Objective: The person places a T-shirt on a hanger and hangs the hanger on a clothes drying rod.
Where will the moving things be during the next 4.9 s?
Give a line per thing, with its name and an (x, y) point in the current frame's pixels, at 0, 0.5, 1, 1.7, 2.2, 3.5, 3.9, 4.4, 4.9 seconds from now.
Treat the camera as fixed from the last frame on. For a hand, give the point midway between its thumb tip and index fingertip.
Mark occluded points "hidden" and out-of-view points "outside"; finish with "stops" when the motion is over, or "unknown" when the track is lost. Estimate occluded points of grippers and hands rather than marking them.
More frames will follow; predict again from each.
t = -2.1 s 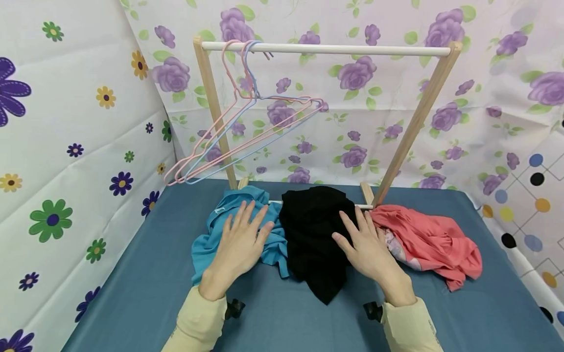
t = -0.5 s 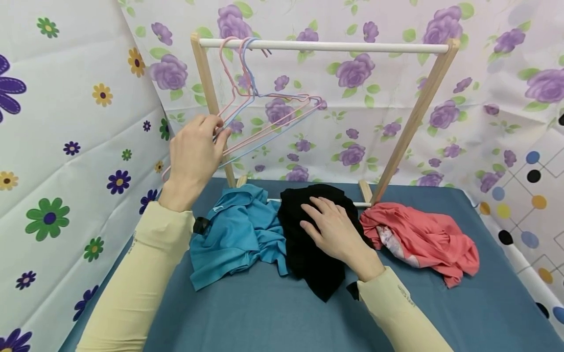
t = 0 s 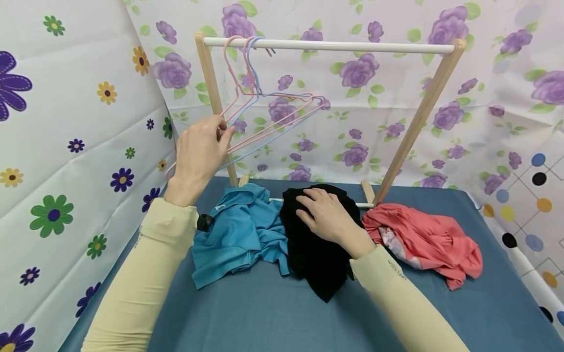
light blue hanger: (257, 103) (259, 102) (268, 99) (283, 90) (285, 95) (303, 107) (281, 121) (264, 144) (248, 157)
turquoise T-shirt: (241, 232) (241, 232) (241, 232) (241, 235) (239, 234) (240, 236) (240, 232) (247, 229) (260, 227)
left hand: (229, 133) (232, 133) (237, 129) (247, 124) (243, 127) (260, 139) (242, 155) (227, 177) (213, 187)
right hand: (293, 204) (275, 202) (254, 194) (250, 192) (249, 189) (254, 191) (257, 182) (273, 179) (300, 174)

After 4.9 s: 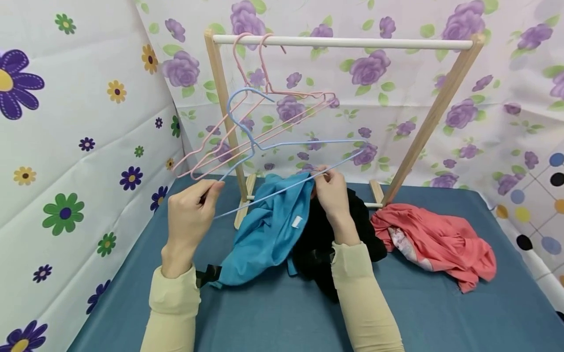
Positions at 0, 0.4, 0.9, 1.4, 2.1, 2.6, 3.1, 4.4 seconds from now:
light blue hanger: (257, 156) (252, 165) (250, 165) (261, 164) (294, 168) (284, 167) (292, 173) (298, 177)
turquoise T-shirt: (269, 227) (284, 228) (297, 226) (304, 229) (302, 234) (300, 236) (302, 241) (303, 245)
left hand: (222, 187) (218, 196) (216, 199) (226, 196) (251, 197) (243, 193) (254, 195) (258, 190)
right hand: (309, 173) (335, 165) (348, 155) (361, 151) (359, 151) (343, 160) (344, 173) (322, 176)

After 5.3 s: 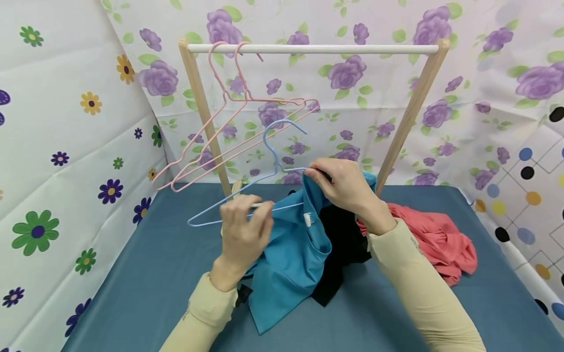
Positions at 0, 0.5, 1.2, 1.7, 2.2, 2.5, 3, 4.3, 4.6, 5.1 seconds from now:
light blue hanger: (280, 176) (278, 176) (292, 180) (293, 180) (295, 174) (299, 172) (319, 166) (342, 175) (336, 180) (316, 182)
turquoise T-shirt: (289, 249) (285, 249) (286, 247) (288, 246) (277, 232) (275, 233) (279, 220) (270, 217) (269, 217) (274, 217)
left hand: (267, 206) (244, 187) (263, 190) (271, 194) (318, 244) (322, 251) (296, 252) (222, 210) (221, 207) (249, 197)
right hand: (304, 176) (302, 176) (294, 181) (295, 179) (297, 175) (300, 173) (316, 166) (334, 177) (329, 180) (312, 181)

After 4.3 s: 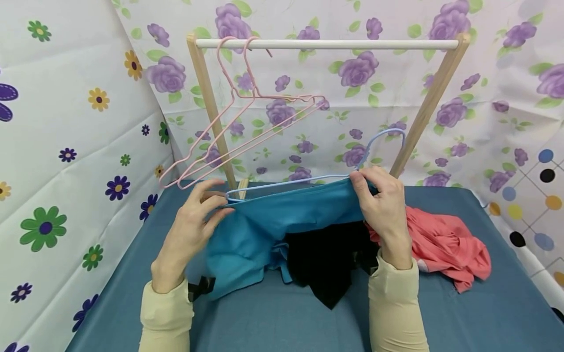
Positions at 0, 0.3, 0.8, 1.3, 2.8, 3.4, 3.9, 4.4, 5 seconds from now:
light blue hanger: (352, 176) (346, 180) (325, 182) (310, 185) (301, 171) (303, 162) (304, 162) (312, 161) (305, 157)
turquoise T-shirt: (278, 217) (277, 217) (282, 217) (289, 221) (288, 212) (290, 209) (291, 209) stops
left hand: (228, 210) (227, 206) (256, 197) (281, 191) (252, 180) (240, 181) (238, 187) (244, 187) (239, 187)
right hand: (345, 178) (339, 180) (321, 181) (308, 183) (337, 179) (347, 177) (351, 180) (358, 179) (387, 158)

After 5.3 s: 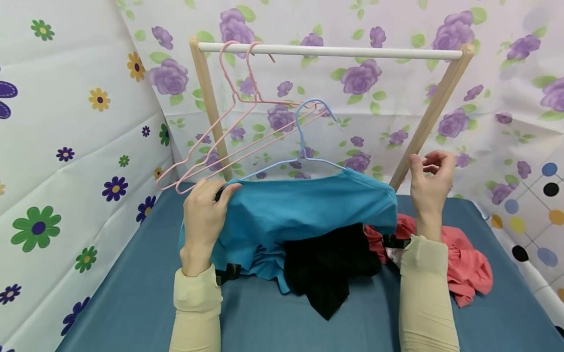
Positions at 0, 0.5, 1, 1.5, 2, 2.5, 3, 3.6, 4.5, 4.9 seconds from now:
light blue hanger: (303, 161) (300, 160) (300, 158) (290, 134) (275, 93) (277, 89) (283, 106) stops
turquoise T-shirt: (286, 210) (284, 209) (284, 207) (272, 196) (259, 179) (265, 177) (268, 187) (264, 191) stops
left hand: (233, 193) (230, 192) (230, 193) (221, 182) (209, 146) (218, 141) (229, 157) (230, 147) (228, 138) (223, 142)
right hand: (411, 156) (403, 155) (391, 169) stops

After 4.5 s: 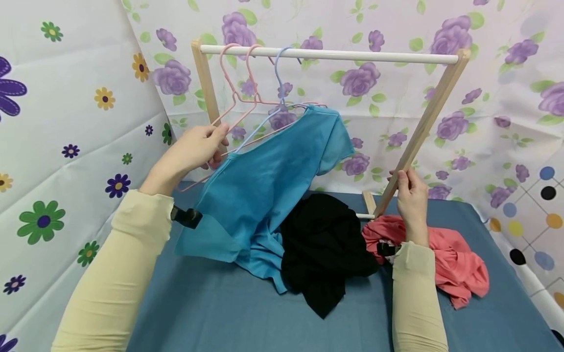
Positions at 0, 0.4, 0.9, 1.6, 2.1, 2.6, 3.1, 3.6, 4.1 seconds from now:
pink hanger: (256, 109) (254, 110) (237, 93) (193, 113) (167, 149) (116, 157) (139, 154) (188, 160) (204, 162)
left hand: (227, 138) (223, 142) (207, 132) (169, 158) (151, 188) (108, 198) (127, 195) (160, 197) (173, 197)
right hand: (390, 170) (390, 170) (390, 171) (390, 171) (391, 170) (390, 169) (390, 168) (402, 167) (375, 187)

